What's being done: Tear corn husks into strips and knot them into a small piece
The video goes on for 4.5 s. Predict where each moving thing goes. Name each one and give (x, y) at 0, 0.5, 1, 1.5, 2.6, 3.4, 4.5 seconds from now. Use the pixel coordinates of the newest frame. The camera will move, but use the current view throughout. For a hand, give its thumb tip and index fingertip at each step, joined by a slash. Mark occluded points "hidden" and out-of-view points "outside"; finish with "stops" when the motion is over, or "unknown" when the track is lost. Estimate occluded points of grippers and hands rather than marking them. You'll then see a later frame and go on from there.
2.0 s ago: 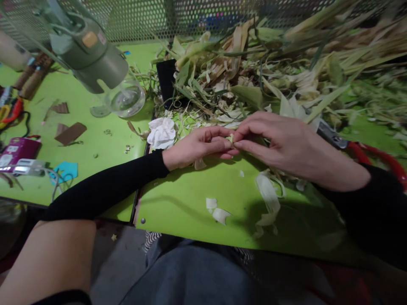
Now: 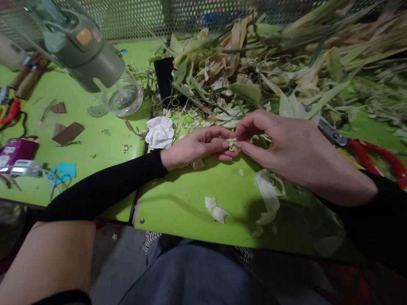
small knotted corn husk piece: (233, 145) (228, 144) (232, 138) (232, 134) (232, 138) (229, 128) (229, 127)
left hand: (232, 144)/(236, 140) (231, 143)/(237, 140) (231, 137)/(224, 134) (230, 134)/(226, 133) (229, 138)/(226, 134) (225, 130)/(221, 129) (237, 138)/(220, 137)
right hand: (240, 139)/(237, 139) (236, 140)/(232, 139) (239, 134)/(236, 135) (238, 128)/(229, 135) (235, 133)/(237, 139) (224, 138)/(236, 136) (229, 132)/(236, 139)

